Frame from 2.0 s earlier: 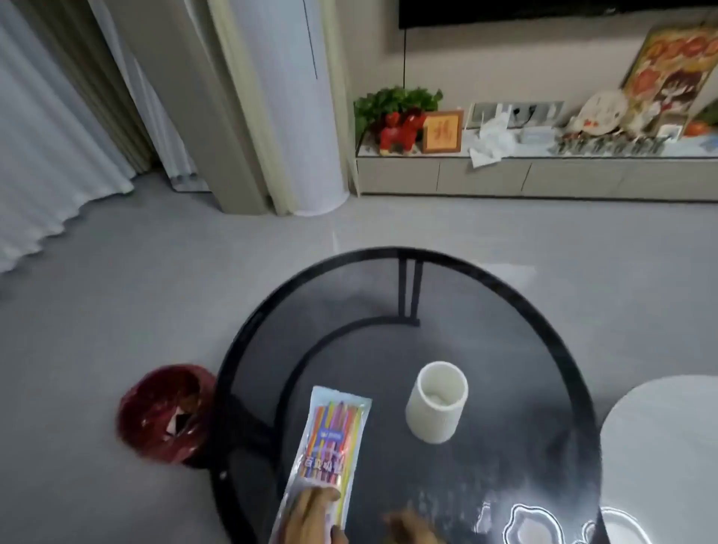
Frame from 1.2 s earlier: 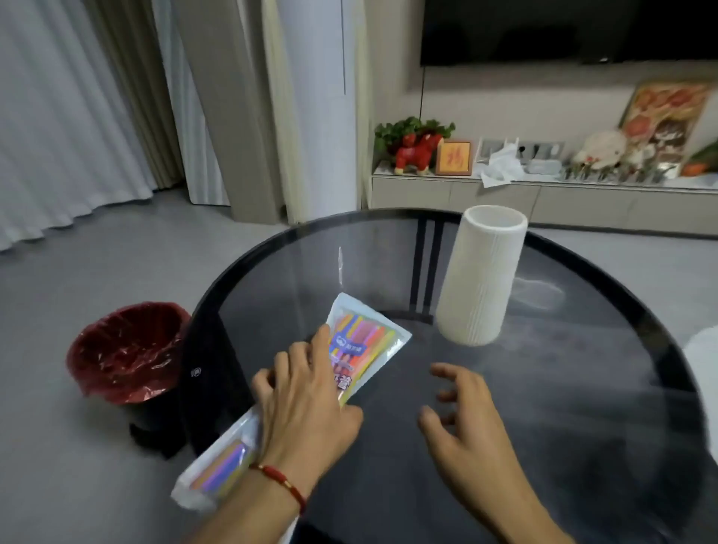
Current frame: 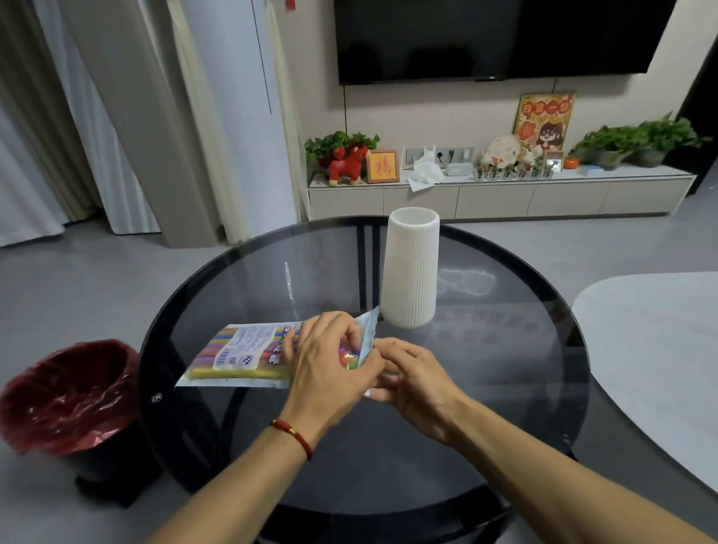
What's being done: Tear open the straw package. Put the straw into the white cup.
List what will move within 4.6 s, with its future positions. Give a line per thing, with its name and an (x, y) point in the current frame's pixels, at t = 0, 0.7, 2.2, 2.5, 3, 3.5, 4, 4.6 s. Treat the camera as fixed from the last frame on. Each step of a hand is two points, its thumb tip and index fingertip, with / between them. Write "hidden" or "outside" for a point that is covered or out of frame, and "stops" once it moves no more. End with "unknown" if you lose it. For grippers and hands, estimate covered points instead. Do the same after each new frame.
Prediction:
plastic straw package: (283, 354) (286, 357) (286, 377) (279, 371) (275, 383) (269, 387) (236, 397) (253, 409)
bunch of multicolored straws: hidden hidden hidden hidden hidden hidden (388, 358) (425, 350)
left hand: (375, 353)/(353, 349) (374, 357)/(357, 357) (363, 429)/(367, 323) (359, 399)/(357, 327) (358, 416)/(365, 339) (357, 413)/(354, 327) (368, 405)/(348, 340) (396, 375)/(385, 370)
right hand: (367, 344)/(352, 353) (368, 344)/(362, 356) (386, 388)/(393, 394) (385, 364)/(389, 368) (376, 376)/(370, 375) (377, 371)/(378, 374) (456, 343)/(453, 342) (401, 339)/(402, 362)

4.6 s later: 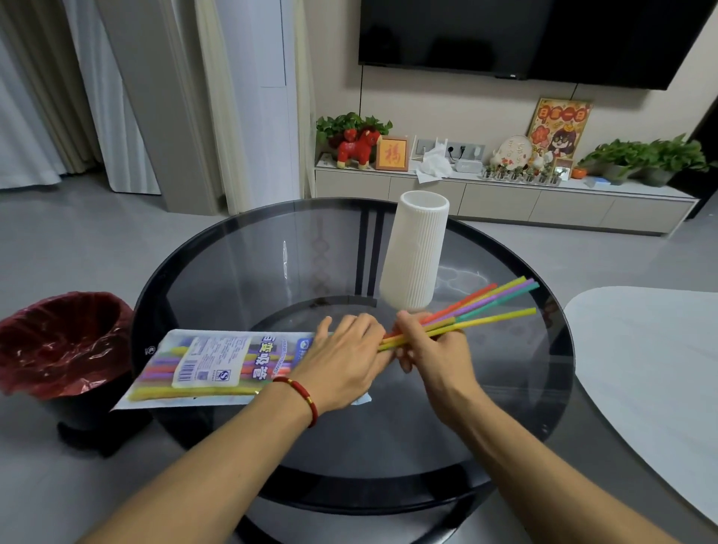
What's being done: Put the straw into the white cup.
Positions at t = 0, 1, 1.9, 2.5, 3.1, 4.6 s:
plastic straw package: (249, 368) (251, 365) (262, 362) (260, 363) (259, 360) (215, 373)
bunch of multicolored straws: (421, 330) (459, 283) (486, 151) (428, 201) stops
left hand: (390, 350)/(380, 345) (385, 369)/(385, 321) (360, 337)/(368, 312) (369, 423)/(366, 318) (352, 396)/(368, 304) (351, 350)/(344, 349)
right hand: (400, 317)/(397, 339) (433, 290)/(440, 321) (437, 175)/(431, 187) (454, 251)/(451, 244) (354, 365)/(344, 355) (462, 297)/(453, 304)

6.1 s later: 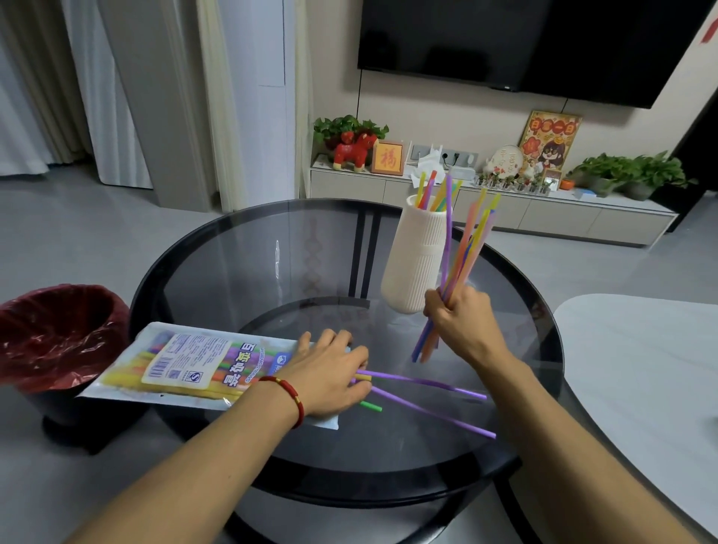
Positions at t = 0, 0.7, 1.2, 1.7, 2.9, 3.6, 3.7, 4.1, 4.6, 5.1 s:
plastic straw package: (219, 371) (218, 370) (216, 370) (217, 370) (210, 366) (210, 369) (213, 369) (215, 371) (246, 366) (215, 367)
bunch of pink, yellow and blue straws: (453, 280) (451, 294) (453, 276) (439, 283) (499, 122) (440, 204) stops
bunch of purple and green straws: hidden hidden hidden hidden hidden hidden hidden hidden (356, 370) (363, 356)
left hand: (369, 381)/(357, 373) (378, 378)/(363, 363) (377, 378)/(361, 363) (377, 379)/(363, 364) (384, 368)/(367, 355) (388, 383)/(373, 340) (369, 417)/(362, 338) (313, 458)/(343, 335) (353, 421)/(359, 319) (341, 421)/(348, 341)
right hand: (433, 291)/(434, 311) (415, 295)/(423, 317) (425, 311)/(426, 325) (420, 315)/(429, 329) (445, 173)/(447, 190) (451, 139)/(472, 130) (471, 151)/(473, 151) (417, 409)/(418, 374) (348, 378)/(366, 371) (416, 361)/(433, 357)

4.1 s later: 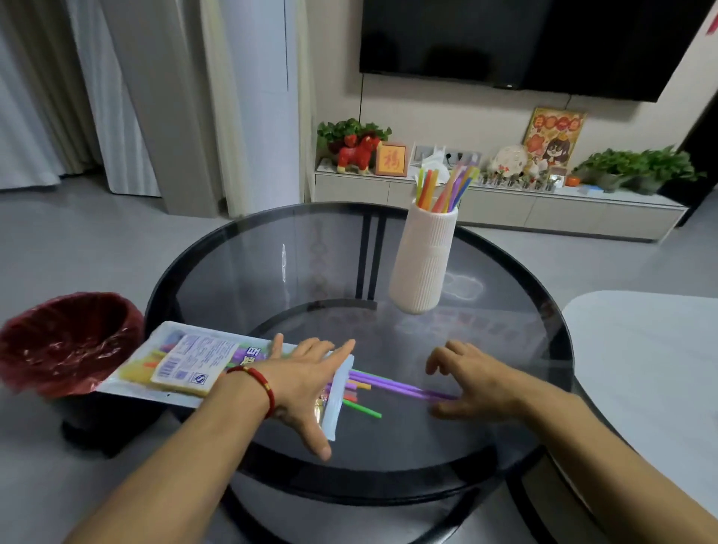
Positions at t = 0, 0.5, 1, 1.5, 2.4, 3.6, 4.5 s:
plastic straw package: (230, 374) (257, 367) (227, 368) (218, 377) (230, 378) (216, 382) (216, 381)
bunch of purple and green straws: hidden (365, 370) (372, 357) (392, 333) (404, 329) (453, 285) (447, 291)
left hand: (326, 457)/(352, 336) (365, 421)/(368, 320) (352, 421)/(357, 343) (373, 343)/(358, 351) (391, 347)/(373, 350) (383, 372)/(377, 354) (439, 305)/(441, 296)
right hand: (427, 408)/(427, 374) (358, 379)/(376, 372) (425, 361)/(442, 357) (442, 343)/(445, 344) (417, 326)/(412, 334) (421, 319)/(424, 339) (425, 297)/(425, 291)

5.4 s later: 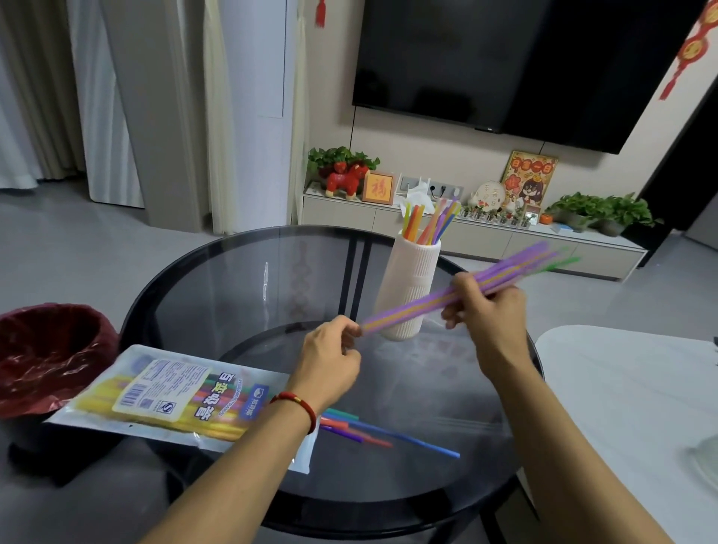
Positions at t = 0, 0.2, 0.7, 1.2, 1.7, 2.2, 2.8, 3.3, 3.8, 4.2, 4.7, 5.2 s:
plastic straw package: (193, 404) (193, 404) (193, 404) (193, 404) (199, 397) (226, 397) (192, 398) stops
bunch of purple and green straws: (462, 295) (519, 239) (486, 185) (425, 231) stops
bunch of red and blue straws: hidden hidden hidden hidden (332, 424) (351, 416) (394, 396) (445, 396) (439, 324) (447, 290) (431, 318) (426, 312)
left hand: (349, 350)/(360, 332) (349, 344)/(351, 322) (350, 341)/(354, 316) (343, 340)/(349, 316) (321, 460)/(328, 362) (318, 462)/(333, 371) (358, 428)/(349, 375) (413, 404)/(402, 393) (417, 337)/(410, 346) (426, 341)/(441, 337) (378, 357)/(382, 319) (414, 367)/(411, 361)
right hand: (458, 282)/(447, 296) (511, 234)/(506, 239) (470, 192)/(462, 213) (424, 200)/(445, 167) (388, 295)/(388, 293) (337, 436)/(355, 403) (407, 401)/(427, 400) (428, 413)/(433, 377) (524, 324)/(518, 339) (421, 275)/(409, 288) (408, 276)/(398, 290) (406, 277)/(397, 307)

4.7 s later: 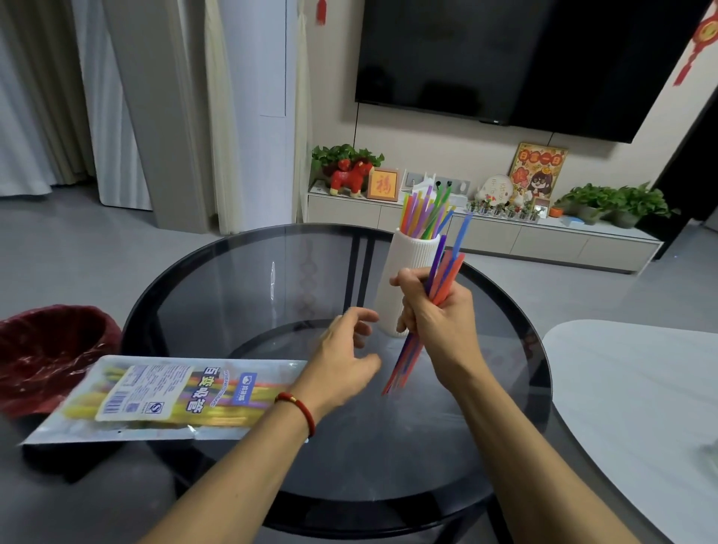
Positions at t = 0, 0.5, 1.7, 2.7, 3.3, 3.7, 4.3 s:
plastic straw package: (179, 397) (179, 397) (255, 371) (254, 365) (252, 379) (261, 329) (257, 363)
bunch of red and blue straws: (427, 314) (424, 308) (530, 226) (414, 220) (422, 229) stops
left hand: (376, 354)/(379, 316) (413, 364)/(410, 358) (379, 347)/(370, 331) (372, 436)/(367, 361) (341, 428)/(348, 357) (326, 388)/(378, 338) (298, 392)/(359, 325)
right hand: (404, 272)/(393, 286) (402, 273)/(393, 303) (519, 208)/(502, 220) (412, 207)/(423, 189) (416, 300)/(407, 298) (386, 357)/(363, 388) (379, 366)/(372, 368)

